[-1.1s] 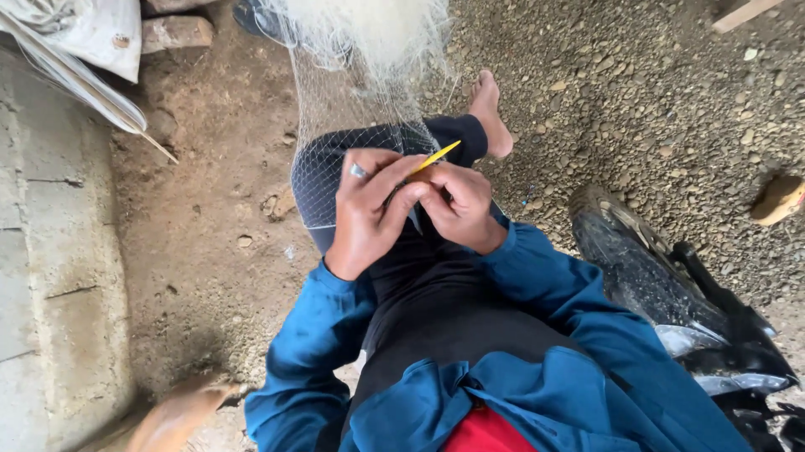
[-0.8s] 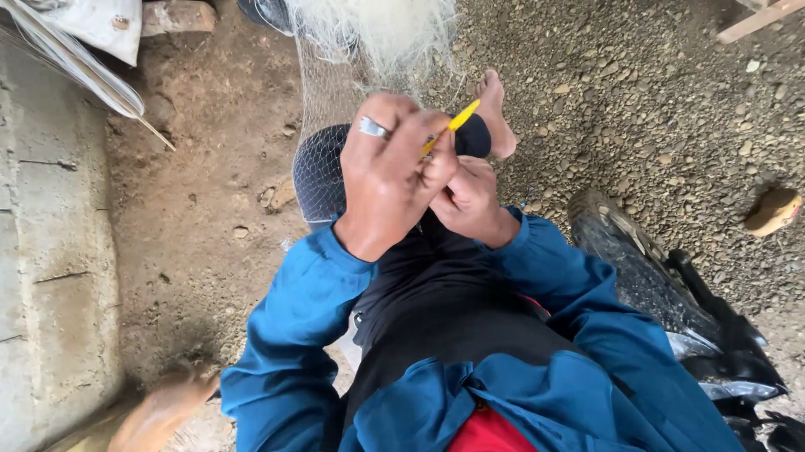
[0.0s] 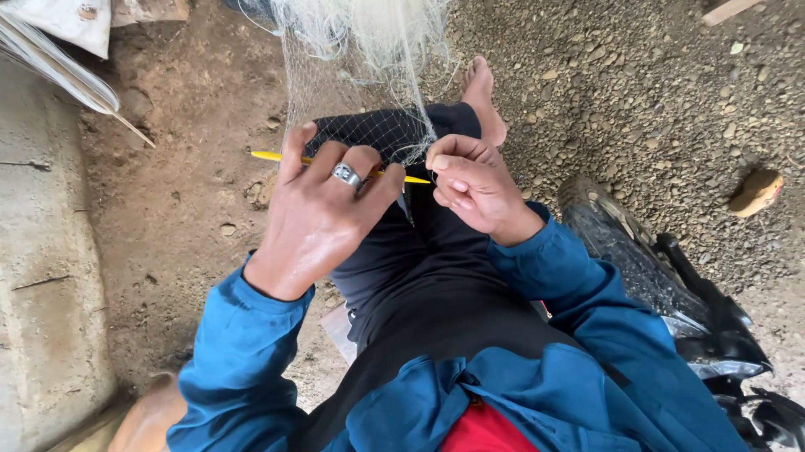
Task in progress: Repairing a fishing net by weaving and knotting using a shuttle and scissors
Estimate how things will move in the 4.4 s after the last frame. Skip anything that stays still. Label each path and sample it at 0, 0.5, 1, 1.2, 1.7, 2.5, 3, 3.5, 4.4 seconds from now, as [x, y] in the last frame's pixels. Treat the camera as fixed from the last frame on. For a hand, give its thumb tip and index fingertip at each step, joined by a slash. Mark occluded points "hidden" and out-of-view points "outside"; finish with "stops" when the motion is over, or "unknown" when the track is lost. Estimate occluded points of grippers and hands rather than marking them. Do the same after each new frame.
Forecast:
yellow netting shuttle: [342, 168] [399, 237] [383, 313] [408, 303] [423, 315] [339, 157] [359, 162] [454, 291] [468, 301]
white fishing net: [358, 82] [355, 94] [353, 106] [355, 109] [352, 107] [359, 89] [361, 92] [357, 104] [358, 108]
left hand: [372, 162]/[394, 171] [435, 241]/[448, 242] [401, 312]/[415, 302] [427, 296]/[441, 294] [443, 306]/[454, 309] [391, 157]/[406, 163] [404, 171]/[419, 176] [481, 304]/[482, 305] [495, 301]/[498, 294]
right hand: [434, 162]/[431, 166] [419, 184]/[416, 188] [416, 186]/[412, 183] [412, 192]/[406, 187] [415, 184]/[407, 182] [444, 160]/[432, 185] [439, 170]/[425, 191] [431, 186]/[409, 176] [429, 166]/[427, 168]

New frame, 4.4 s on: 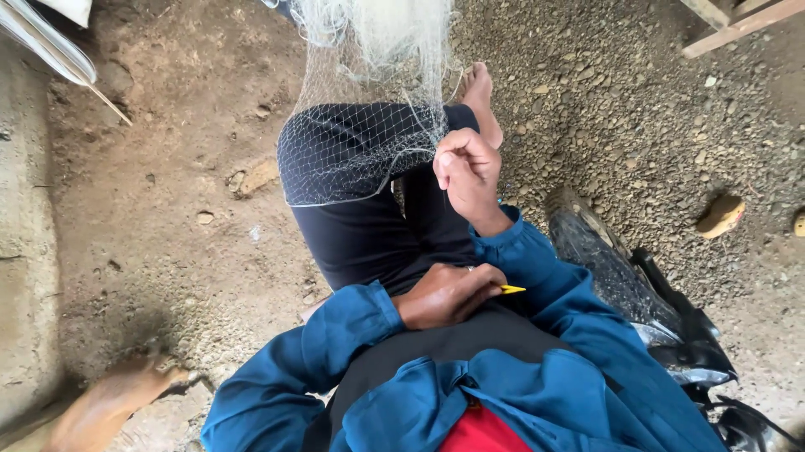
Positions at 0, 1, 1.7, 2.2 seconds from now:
yellow netting shuttle: [472, 290] [559, 296] [549, 287] [560, 268]
white fishing net: [375, 85] [383, 71] [378, 67] [375, 71]
left hand: [500, 290]/[502, 284] [587, 307]/[599, 301] [585, 289]/[603, 285] [591, 270]/[609, 261]
right hand: [441, 152]/[438, 153] [472, 146]/[470, 148] [467, 135]/[485, 119] [457, 113]/[481, 84]

